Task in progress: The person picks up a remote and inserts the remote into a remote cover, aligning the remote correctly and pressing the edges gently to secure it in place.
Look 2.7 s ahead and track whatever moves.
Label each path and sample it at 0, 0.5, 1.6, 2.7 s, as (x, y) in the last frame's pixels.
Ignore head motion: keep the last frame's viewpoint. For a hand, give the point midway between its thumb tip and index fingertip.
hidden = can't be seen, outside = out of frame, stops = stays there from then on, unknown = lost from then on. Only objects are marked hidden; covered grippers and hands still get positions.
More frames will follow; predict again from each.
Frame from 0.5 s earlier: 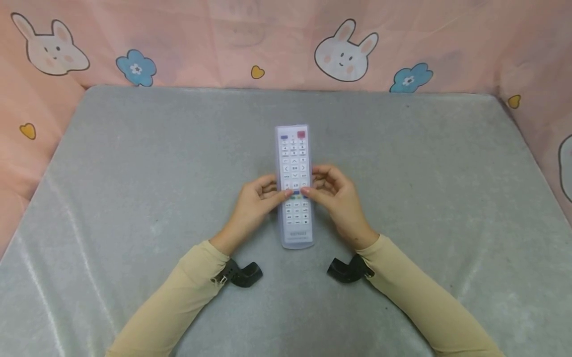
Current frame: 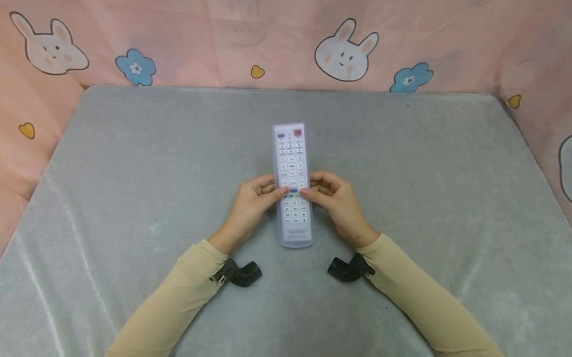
white remote in translucent cover: (292, 184) (293, 185) (294, 174) (284, 171)

